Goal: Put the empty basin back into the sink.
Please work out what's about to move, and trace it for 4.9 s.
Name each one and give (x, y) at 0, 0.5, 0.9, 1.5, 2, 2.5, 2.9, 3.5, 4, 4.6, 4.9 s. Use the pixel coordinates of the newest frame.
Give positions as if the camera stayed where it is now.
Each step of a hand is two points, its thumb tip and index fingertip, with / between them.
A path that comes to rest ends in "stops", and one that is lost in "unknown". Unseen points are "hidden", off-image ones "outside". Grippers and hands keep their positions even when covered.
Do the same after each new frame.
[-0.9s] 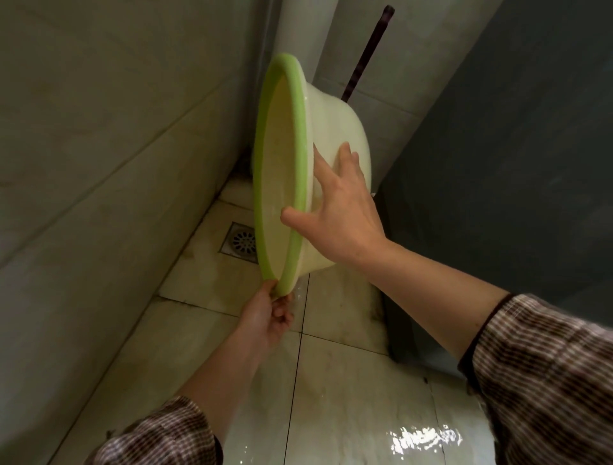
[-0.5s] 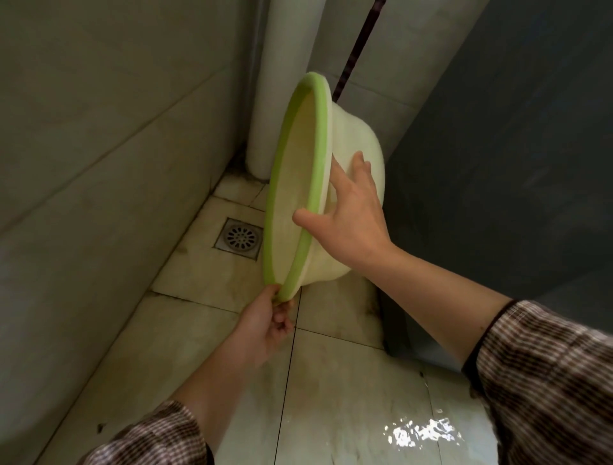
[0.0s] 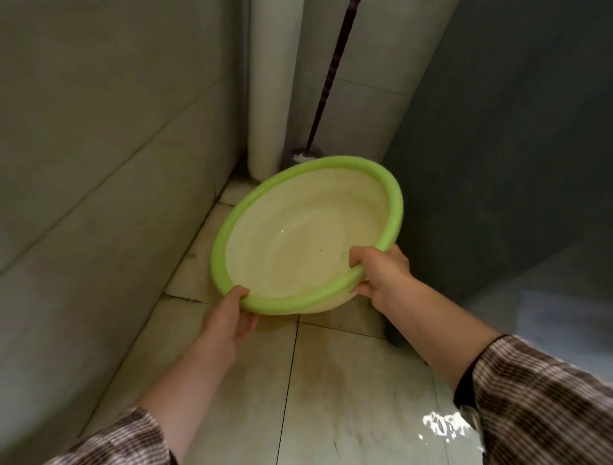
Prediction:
green-rimmed plastic basin: (307, 236) (328, 72) hidden hidden hidden hidden hidden hidden hidden hidden hidden
left hand: (252, 289)/(252, 294) (37, 115)/(53, 186) unknown
right hand: (348, 262)/(366, 239) outside/(532, 143) unknown

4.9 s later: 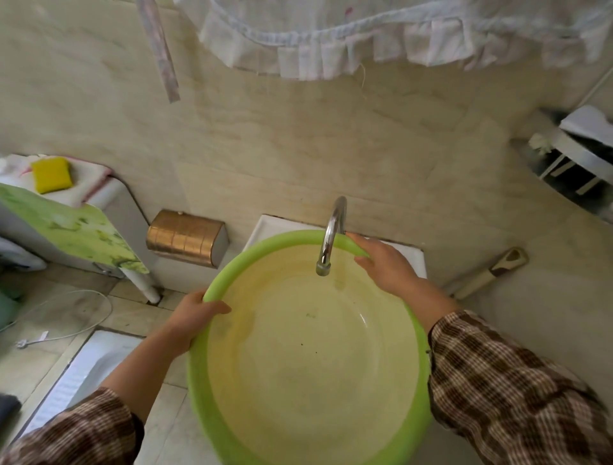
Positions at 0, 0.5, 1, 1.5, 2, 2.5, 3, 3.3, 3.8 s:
green-rimmed plastic basin: (309, 353) (273, 310) (323, 330) (337, 348) (334, 337) (307, 328) (349, 340) (308, 330) (341, 338)
left hand: (229, 310)/(229, 299) (194, 336)/(186, 319) (245, 328)/(239, 317) (245, 330)/(245, 313) (255, 307)/(249, 299) (227, 294)/(225, 291) (262, 313)/(256, 299) (228, 301)/(212, 281) (256, 312)/(244, 279)
right hand: (355, 257)/(348, 231) (369, 325)/(382, 306) (414, 326)/(409, 309) (415, 293)/(418, 272) (428, 334)/(431, 312) (404, 321)/(412, 298) (442, 325)/(447, 304) (397, 331)/(410, 300) (435, 343)/(435, 304)

